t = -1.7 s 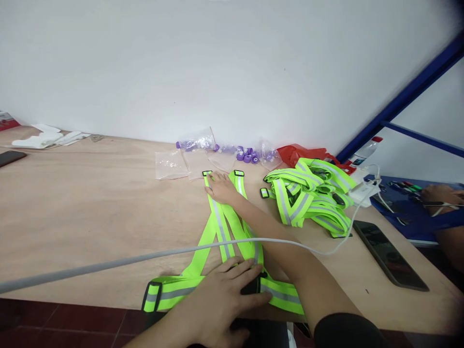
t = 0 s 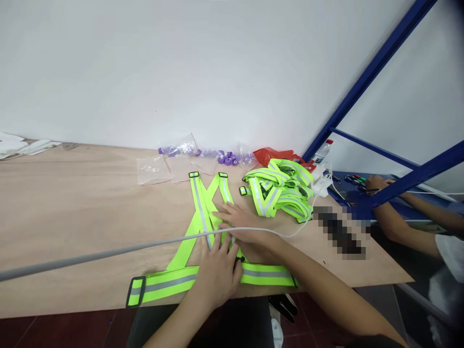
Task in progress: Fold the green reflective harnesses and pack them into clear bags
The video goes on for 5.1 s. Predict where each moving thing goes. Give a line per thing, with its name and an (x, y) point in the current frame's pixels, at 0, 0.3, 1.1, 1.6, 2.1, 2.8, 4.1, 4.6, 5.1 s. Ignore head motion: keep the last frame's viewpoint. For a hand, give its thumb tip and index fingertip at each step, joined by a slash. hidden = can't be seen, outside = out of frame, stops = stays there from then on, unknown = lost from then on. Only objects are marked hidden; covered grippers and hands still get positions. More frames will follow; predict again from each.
green reflective harness: (212, 235) (212, 236) (215, 233) (216, 233) (217, 232) (218, 240) (215, 245) stops
left hand: (242, 260)/(239, 243) (242, 261)/(240, 244) (243, 264)/(242, 241) (243, 263)/(242, 242) (243, 261)/(241, 239) (142, 306)/(162, 279) (127, 309)/(145, 284) (120, 347)/(124, 336) (143, 289)/(147, 326)
right hand: (220, 224)/(213, 213) (215, 225)/(208, 209) (212, 191)/(214, 181) (215, 185)/(215, 181) (213, 191)/(215, 181) (278, 283)/(269, 258) (292, 290)/(284, 283) (296, 314)/(285, 296) (274, 309)/(269, 279)

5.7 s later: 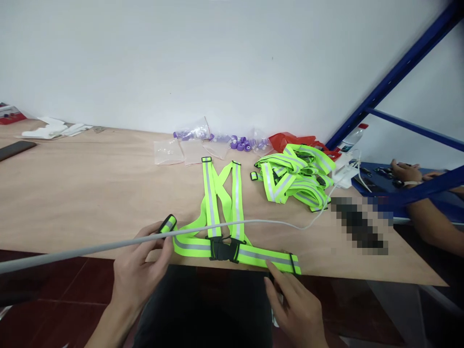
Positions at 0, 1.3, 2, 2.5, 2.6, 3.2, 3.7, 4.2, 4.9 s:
left hand: (169, 235)/(167, 246) (172, 237)/(176, 232) (223, 249)/(231, 241) (235, 261)/(237, 245) (233, 258)/(237, 246) (223, 275)/(241, 256) (223, 270)/(238, 260) (221, 272)/(235, 261) (232, 270)/(245, 256)
right hand: (268, 277)/(263, 258) (213, 272)/(202, 250) (218, 278)/(209, 272) (246, 279)/(229, 267) (245, 273)/(235, 258) (254, 269)/(243, 254) (254, 256)/(247, 254) (252, 259)/(250, 255) (250, 256)/(246, 242)

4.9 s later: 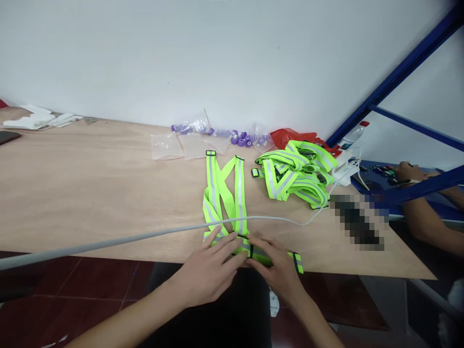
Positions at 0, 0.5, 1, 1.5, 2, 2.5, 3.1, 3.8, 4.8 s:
green reflective harness: (230, 216) (229, 215) (230, 210) (230, 210) (225, 203) stops
left hand: (235, 268)/(247, 254) (242, 273)/(254, 249) (245, 271)/(256, 239) (246, 270)/(253, 241) (251, 282)/(250, 255) (245, 285)/(250, 262) (235, 283)/(245, 261) (236, 292)/(245, 261) (216, 246)/(226, 238)
right hand: (251, 254)/(247, 240) (273, 256)/(269, 243) (285, 243)/(292, 247) (278, 237)/(288, 233) (239, 236)/(238, 238) (226, 242)/(228, 238) (222, 241)/(215, 232) (214, 240)/(209, 229) (219, 244)/(208, 232)

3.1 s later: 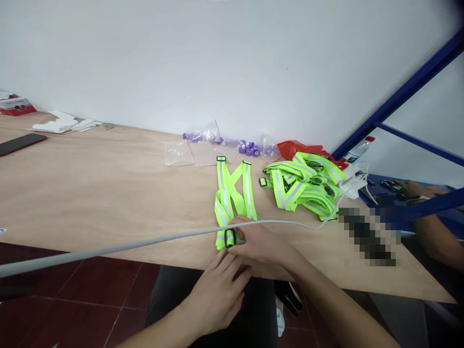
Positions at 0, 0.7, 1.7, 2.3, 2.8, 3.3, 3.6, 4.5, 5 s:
left hand: (246, 292)/(255, 270) (247, 301)/(255, 270) (228, 252)/(239, 244) (233, 250)/(236, 248) (231, 249)/(234, 249) (225, 232)/(232, 213) (233, 216)/(240, 213) (225, 192)/(220, 193) (231, 189)/(227, 189)
right hand: (233, 248)/(226, 238) (224, 246)/(220, 235) (229, 251)/(219, 238) (250, 226)/(245, 227) (236, 238)/(225, 222) (227, 259)/(221, 224) stops

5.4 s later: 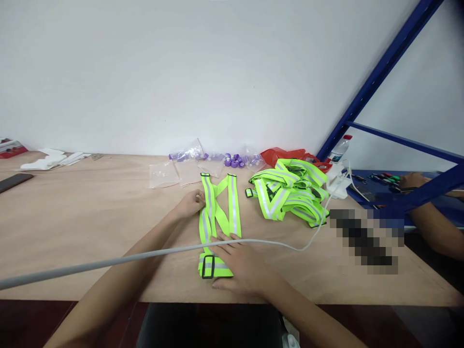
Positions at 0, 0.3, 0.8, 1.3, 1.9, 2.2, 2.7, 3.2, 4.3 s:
left hand: (208, 205)/(204, 200) (202, 208)/(201, 207) (211, 210)/(211, 208) (200, 219)/(200, 209) (204, 210)/(209, 201) (203, 209)/(209, 206) (208, 208)/(210, 205) (209, 205)/(207, 205) (215, 217)/(203, 219)

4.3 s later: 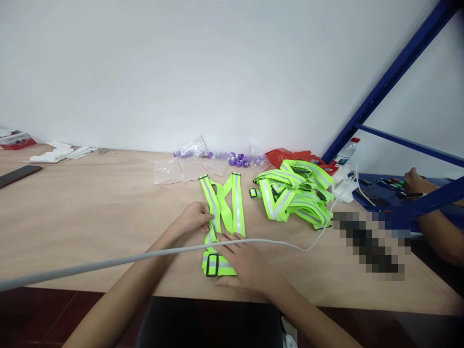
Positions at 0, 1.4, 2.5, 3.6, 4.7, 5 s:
green reflective harness: (225, 225) (224, 225) (224, 226) (223, 245) (223, 238) (223, 238)
left hand: (220, 216)/(208, 217) (210, 282)/(223, 269) (215, 292)/(222, 263) (218, 303)/(226, 289) (219, 244)/(216, 257) (220, 248)/(219, 254)
right hand: (215, 286)/(210, 245) (216, 279)/(214, 243) (247, 287)/(236, 264) (246, 302)/(234, 286) (239, 264)/(230, 257) (235, 274)/(228, 256)

